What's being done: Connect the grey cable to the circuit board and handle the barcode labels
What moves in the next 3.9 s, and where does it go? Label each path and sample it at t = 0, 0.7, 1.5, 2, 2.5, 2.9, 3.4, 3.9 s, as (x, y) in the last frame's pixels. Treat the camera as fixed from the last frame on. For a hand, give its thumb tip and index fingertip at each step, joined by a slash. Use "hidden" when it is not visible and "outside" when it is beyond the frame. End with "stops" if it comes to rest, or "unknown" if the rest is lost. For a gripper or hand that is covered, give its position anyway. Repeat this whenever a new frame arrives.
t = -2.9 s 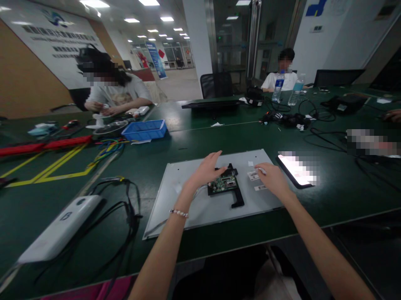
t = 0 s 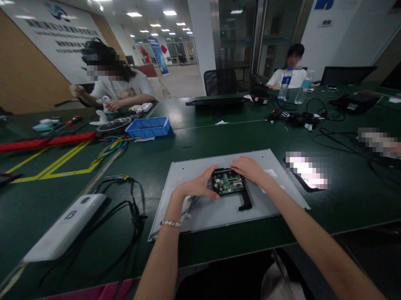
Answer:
short white tape strip: (271, 172) (271, 172) (270, 172) (267, 172) (247, 181) stops
right hand: (233, 169)/(232, 171) (232, 168)/(231, 170) (270, 175)/(267, 170) (268, 173)/(264, 170) (253, 181)/(248, 179) (251, 182)/(246, 181) (250, 183)/(244, 183) (252, 180)/(248, 181)

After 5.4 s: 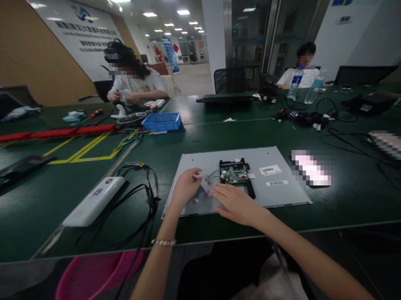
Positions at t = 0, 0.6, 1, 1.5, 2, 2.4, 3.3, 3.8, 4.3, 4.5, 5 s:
small white tape piece: (237, 160) (237, 160) (237, 160) (237, 160) (237, 160) (237, 160) (249, 156) (256, 154) stops
short white tape strip: (251, 176) (251, 176) (250, 178) (252, 176) (261, 170) (271, 167) (273, 169) hidden hidden hidden hidden
long white tape strip: (206, 186) (204, 186) (204, 187) (205, 184) (201, 178) (193, 170) (192, 177) stops
left hand: (200, 178)/(202, 172) (205, 189)/(205, 182) (208, 190)/(206, 185) (214, 193)/(213, 188) (205, 191)/(208, 192) (192, 184)/(195, 185) (227, 165)/(227, 159) (227, 166)/(226, 161) (227, 164)/(222, 156) stops
right hand: (217, 209)/(210, 195) (209, 228)/(205, 204) (247, 185)/(239, 181) (255, 182)/(250, 176) (265, 170)/(259, 167) (275, 169)/(269, 167) (238, 163)/(237, 164) (258, 155)/(256, 156) (264, 157)/(261, 152) (262, 160)/(259, 154) (260, 158)/(257, 156)

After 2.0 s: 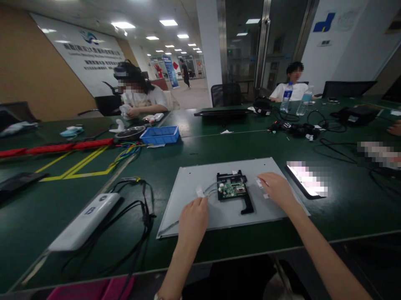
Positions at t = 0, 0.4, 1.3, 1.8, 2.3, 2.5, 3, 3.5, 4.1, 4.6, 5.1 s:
small white tape piece: (235, 172) (235, 172) (247, 168) (254, 166) (254, 168) (254, 168) (255, 168) (255, 167) (255, 167) (255, 167) (225, 171)
short white tape strip: (259, 182) (269, 179) (271, 181) hidden hidden hidden hidden (268, 177) (270, 178) stops
long white tape strip: (200, 193) (192, 185) (190, 191) stops
left hand: (204, 205)/(207, 206) (190, 198)/(194, 200) (226, 178)/(225, 172) (226, 179)/(225, 173) (225, 177)/(221, 169) (224, 177)/(220, 169) (225, 177)/(220, 169) (225, 178)/(220, 170) (225, 178)/(219, 170) (225, 178)/(219, 169) (221, 181)/(219, 169)
right hand: (264, 182)/(257, 179) (273, 181)/(267, 178) (236, 176)/(236, 176) (256, 166)/(254, 168) (262, 168)/(259, 164) (260, 171)/(257, 166) (258, 169)/(255, 168) (264, 179)/(264, 175) (268, 180)/(268, 179) (257, 168)/(256, 170) (228, 173)/(228, 175)

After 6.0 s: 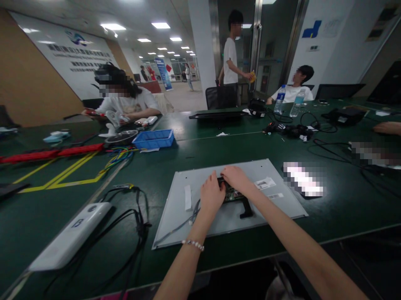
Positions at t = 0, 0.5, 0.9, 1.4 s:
left hand: (221, 183)/(216, 172) (220, 179)/(214, 169) (241, 193)/(245, 184) (237, 192)/(245, 183)
right hand: (226, 176)/(225, 178) (232, 172)/(227, 171) (272, 178)/(266, 173) (265, 180)/(262, 180)

